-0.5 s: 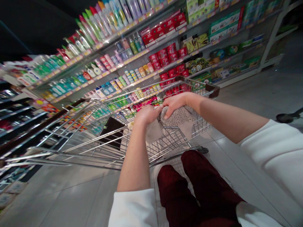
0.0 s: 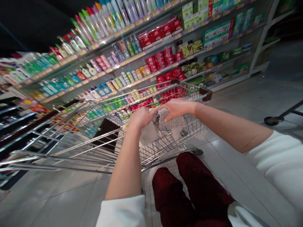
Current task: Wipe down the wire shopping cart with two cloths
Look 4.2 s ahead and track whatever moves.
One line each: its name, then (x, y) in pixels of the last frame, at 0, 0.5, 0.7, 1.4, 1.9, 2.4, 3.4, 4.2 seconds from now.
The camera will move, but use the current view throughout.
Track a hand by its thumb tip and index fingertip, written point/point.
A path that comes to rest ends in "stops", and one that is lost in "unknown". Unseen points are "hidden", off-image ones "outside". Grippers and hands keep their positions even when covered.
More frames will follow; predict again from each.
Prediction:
wire shopping cart: (125, 131) (125, 130) (124, 132) (124, 133) (124, 133) (127, 131) (128, 130) (136, 132)
cream cloth: (147, 132) (148, 132) (146, 132) (144, 131) (142, 131) (139, 128) (139, 125) (133, 128)
grey patterned cloth: (174, 124) (200, 112) (200, 111) (169, 125) (199, 112) (200, 111) (197, 105) hidden
left hand: (157, 108)/(151, 116) (157, 107)/(150, 115) (157, 107)/(150, 114) (154, 107)/(149, 114) (155, 108)/(150, 114) (155, 108)/(150, 113) (155, 105)/(152, 110) (138, 111)/(134, 115)
right hand: (165, 121)/(162, 112) (194, 109)/(192, 105) (194, 109)/(192, 106) (159, 124)/(156, 115) (193, 109)/(192, 106) (193, 109)/(192, 107) (189, 105)/(190, 104) unknown

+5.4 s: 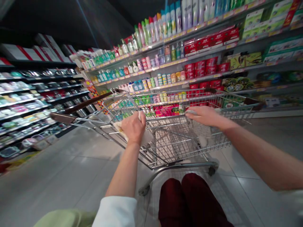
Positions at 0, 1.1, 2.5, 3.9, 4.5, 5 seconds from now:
cream cloth: (133, 129) hidden (144, 154) (155, 164) (136, 154) (148, 167)
grey patterned cloth: (201, 128) (183, 131) (185, 130) stops
right hand: (186, 114)/(188, 114) (171, 117)/(175, 118) (172, 117)/(176, 118) (175, 116)/(179, 118) stops

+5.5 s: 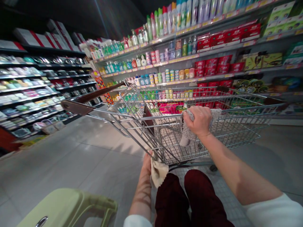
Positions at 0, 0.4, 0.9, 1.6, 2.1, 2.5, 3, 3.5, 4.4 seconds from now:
cream cloth: (158, 172) (157, 164) (148, 156) (151, 154) (127, 145) (144, 143) (168, 159) (171, 162) hidden
grey patterned cloth: (193, 128) (193, 128) (193, 128) (165, 132) (170, 130) stops
left hand: (154, 150)/(155, 150) (145, 149)/(150, 148) (134, 142)/(141, 141) (136, 142)/(143, 139) (131, 145)/(133, 138) (155, 138)/(152, 136) (175, 161)/(176, 155) (178, 164)/(180, 157) unknown
right hand: (183, 112)/(186, 114) (183, 113)/(186, 114) (184, 113)/(186, 114) (151, 115)/(157, 117) (155, 113)/(164, 118) (155, 113)/(163, 117) stops

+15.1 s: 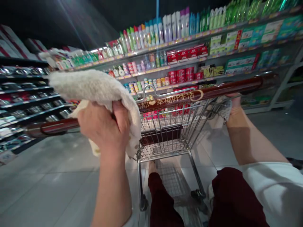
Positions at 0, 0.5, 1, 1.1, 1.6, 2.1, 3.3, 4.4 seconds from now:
cream cloth: (102, 98) (126, 132) (128, 107) (129, 109) (131, 106) (129, 104) stops
grey patterned cloth: hidden hidden (219, 112) (218, 114) (213, 121) (193, 139) (179, 120) (163, 117)
left hand: (114, 105)/(109, 102) (134, 129)/(136, 124) (132, 96)/(128, 104) (133, 95)/(127, 104) (135, 93)/(131, 103) (134, 94)/(133, 102) (136, 94)/(134, 103) (136, 96)/(135, 103)

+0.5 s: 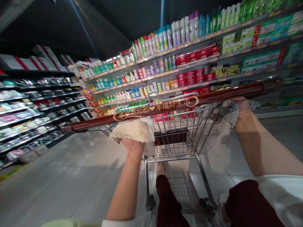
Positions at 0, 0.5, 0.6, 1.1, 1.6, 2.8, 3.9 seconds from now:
cream cloth: (135, 132) (137, 109) (137, 111) (140, 108) (137, 107) stops
grey patterned cloth: hidden (228, 114) (227, 116) (222, 124) (200, 141) (186, 122) (169, 119)
left hand: (142, 129)/(144, 125) (140, 100)/(137, 107) (141, 98)/(136, 107) (142, 97)/(139, 106) (142, 97)/(142, 105) (143, 98)/(142, 106) (143, 100)/(143, 105)

